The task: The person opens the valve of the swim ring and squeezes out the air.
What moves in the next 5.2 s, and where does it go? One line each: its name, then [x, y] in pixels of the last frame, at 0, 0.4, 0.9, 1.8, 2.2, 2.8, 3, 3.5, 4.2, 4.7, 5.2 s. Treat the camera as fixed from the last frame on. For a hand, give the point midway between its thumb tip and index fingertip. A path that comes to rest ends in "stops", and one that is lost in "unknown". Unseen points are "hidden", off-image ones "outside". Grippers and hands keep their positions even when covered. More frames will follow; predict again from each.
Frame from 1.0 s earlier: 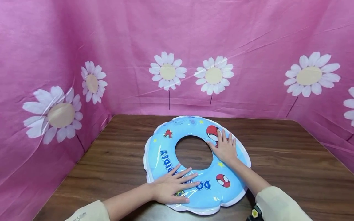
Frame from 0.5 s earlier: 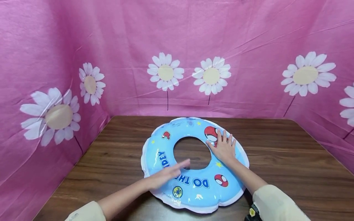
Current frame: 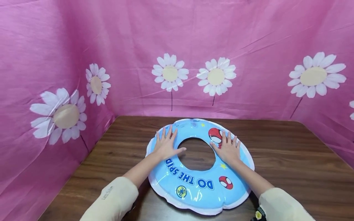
left hand: [184, 139] [181, 136] [182, 137] [182, 139] [177, 134] [185, 120] [189, 125] unknown

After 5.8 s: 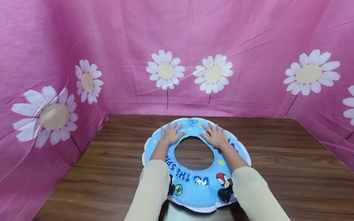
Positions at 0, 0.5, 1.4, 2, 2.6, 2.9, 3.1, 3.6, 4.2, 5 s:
left hand: [187, 128] [183, 125] [198, 185] [187, 161] [170, 145] [162, 136] [164, 124] [177, 130] [178, 131] unknown
right hand: [205, 129] [211, 128] [204, 181] [221, 161] [229, 148] [235, 141] [234, 129] [214, 127] [209, 131] unknown

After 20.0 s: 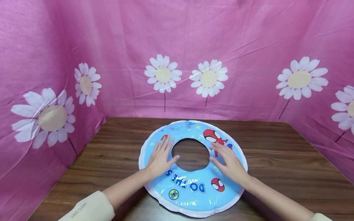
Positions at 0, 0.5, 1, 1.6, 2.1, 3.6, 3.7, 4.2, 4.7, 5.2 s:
left hand: [179, 148] [169, 140] [166, 131] [178, 130] unknown
right hand: [214, 155] [219, 140] [224, 135] [204, 129] unknown

